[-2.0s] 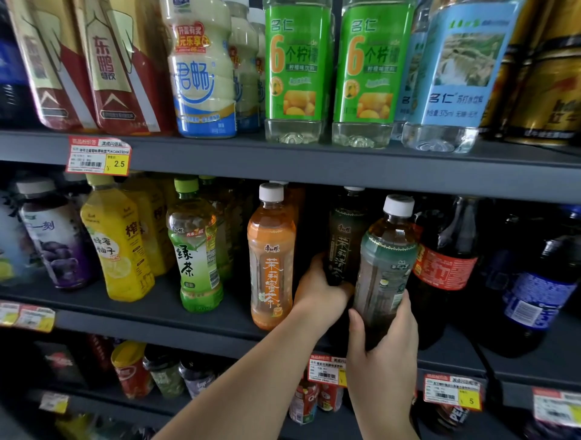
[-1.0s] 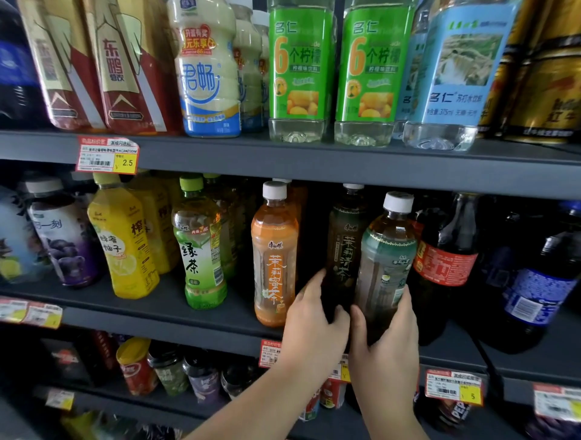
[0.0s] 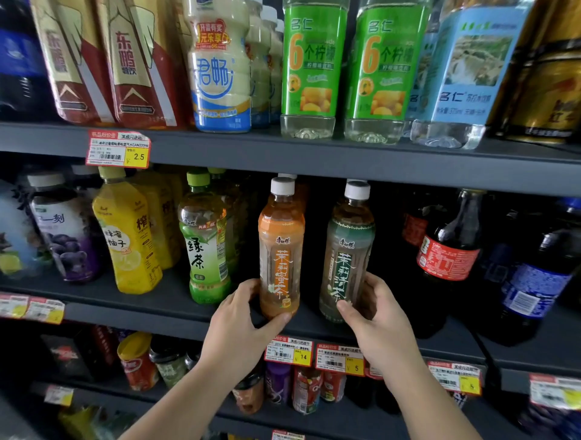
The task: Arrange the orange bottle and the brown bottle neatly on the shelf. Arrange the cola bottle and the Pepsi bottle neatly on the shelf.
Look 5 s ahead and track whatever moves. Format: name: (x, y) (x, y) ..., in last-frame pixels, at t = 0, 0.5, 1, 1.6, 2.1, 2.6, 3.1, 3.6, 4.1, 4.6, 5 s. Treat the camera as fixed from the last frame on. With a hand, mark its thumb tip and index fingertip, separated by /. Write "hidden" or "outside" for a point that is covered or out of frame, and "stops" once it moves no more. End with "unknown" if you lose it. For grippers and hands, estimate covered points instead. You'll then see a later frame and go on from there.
Coca-Cola bottle with yellow cap: (446, 260) (446, 260) (481, 271) (487, 272) (487, 271) (485, 271) (487, 270) (486, 271) (485, 271) (485, 271) (467, 270)
Coca-Cola bottle with red label: (416, 230) (416, 230) (416, 230) (415, 233) (415, 239) (415, 241) (416, 240) (414, 241) (415, 237) (413, 232) (403, 229)
left hand: (289, 314)/(265, 281) (307, 330)/(298, 308) (423, 332)/(419, 302) (423, 289)/(390, 272) (428, 295)/(388, 273) (429, 300)/(393, 273) (429, 301)/(396, 268) (428, 304)/(397, 265) (425, 300)/(399, 274) (426, 293)/(389, 270) (403, 305)/(409, 282)
right hand: (337, 301)/(352, 269) (406, 310)/(467, 295) (436, 321)/(481, 291) (444, 322)/(498, 290) (445, 321)/(496, 289) (444, 320)/(492, 290) (445, 321)/(494, 291) (446, 321)/(491, 290) (444, 322)/(497, 290) (444, 322)/(493, 291) (437, 326)/(471, 299)

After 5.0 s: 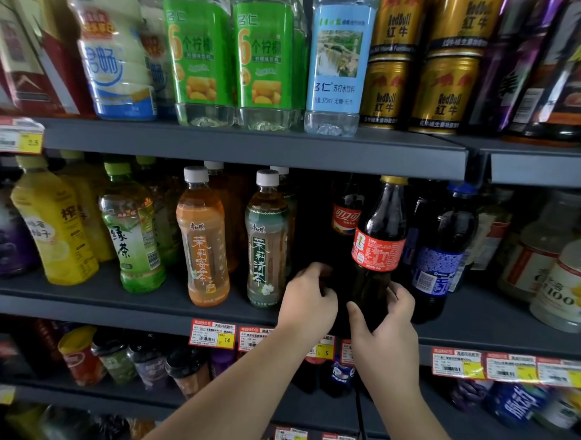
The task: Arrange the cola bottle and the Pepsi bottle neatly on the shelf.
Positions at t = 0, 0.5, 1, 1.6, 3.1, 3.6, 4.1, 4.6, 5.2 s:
Coca-Cola bottle with yellow cap: (377, 253) (355, 248) (351, 245) (350, 244) (344, 242) stops
Pepsi bottle with blue cap: (440, 258) (440, 258) (440, 258) (440, 258) (491, 258) (487, 256) stops
left hand: (326, 288)/(333, 267) (311, 297)/(331, 282) (308, 296)/(324, 282) (309, 295)/(321, 280) (423, 305)/(422, 283) (424, 278)/(390, 270) (428, 287)/(393, 273) (429, 291)/(398, 273) (428, 283)/(385, 266)
right hand: (350, 306)/(383, 281) (333, 305)/(358, 276) (332, 308)/(354, 271) (340, 308)/(349, 274) (445, 297)/(487, 276) (448, 296)/(485, 269) stops

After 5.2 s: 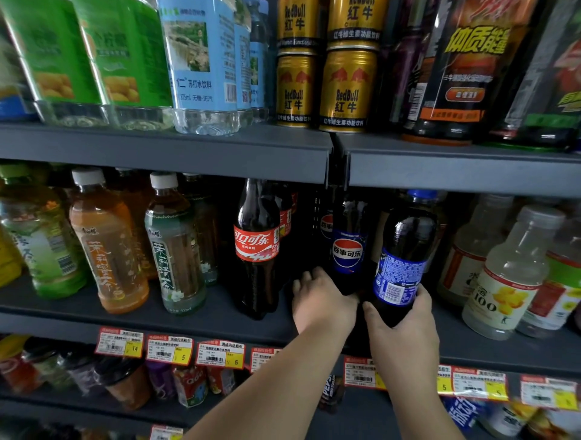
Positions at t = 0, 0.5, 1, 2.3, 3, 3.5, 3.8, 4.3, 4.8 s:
Pepsi bottle with blue cap: (403, 261) (403, 262) (398, 264) (343, 262) stops
left hand: (358, 288)/(320, 270) (354, 283)/(313, 269) (354, 285)/(310, 267) (326, 327)/(321, 297) (324, 326)/(319, 294) (300, 351)/(311, 336) (281, 310)/(232, 273) (283, 317)/(248, 303) (284, 318)/(245, 292)
right hand: (367, 304)/(405, 275) (367, 306)/(405, 276) (365, 309)/(407, 288) (334, 325)/(348, 280) (334, 324)/(345, 278) (354, 317)/(353, 282) (323, 329)/(350, 278) (321, 329)/(346, 288) (317, 332)/(344, 287)

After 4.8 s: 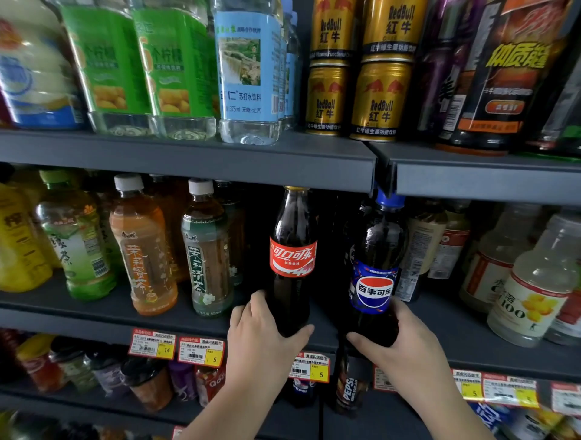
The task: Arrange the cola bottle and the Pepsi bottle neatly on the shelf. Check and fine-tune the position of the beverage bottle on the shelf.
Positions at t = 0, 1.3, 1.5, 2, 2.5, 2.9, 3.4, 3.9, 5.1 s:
orange jasmine honey tea bottle: (143, 247) (152, 247) (154, 247) (155, 247) (153, 251) stops
brown jasmine tea bottle with green label: (207, 249) (219, 250) (218, 251) (215, 252) (209, 259) (209, 259) (209, 259) (209, 259) hidden
Pepsi bottle with blue cap: (377, 270) (302, 275) (302, 275) (302, 275) hidden hidden hidden hidden hidden
yellow honey pomelo bottle: (18, 240) (18, 240) (18, 240) (18, 240) (18, 240) (38, 228) (36, 231) (19, 230) (7, 232)
green tea bottle with green cap: (74, 237) (74, 237) (74, 237) (74, 237) (74, 237) (82, 233) (77, 234) (65, 235) (11, 237)
left hand: (314, 322)/(273, 296) (161, 307)/(140, 285) (162, 310)/(142, 286) (157, 313)/(133, 284) (25, 293)/outside (28, 276)/(6, 264) (23, 283)/(4, 266) (7, 292)/outside outside
right hand: (348, 336)/(372, 292) (184, 309)/(220, 281) (183, 310)/(217, 282) (176, 316)/(224, 277) (76, 322)/(112, 297) (49, 285)/(101, 268) (48, 288)/(100, 271) (40, 296)/(99, 268) outside

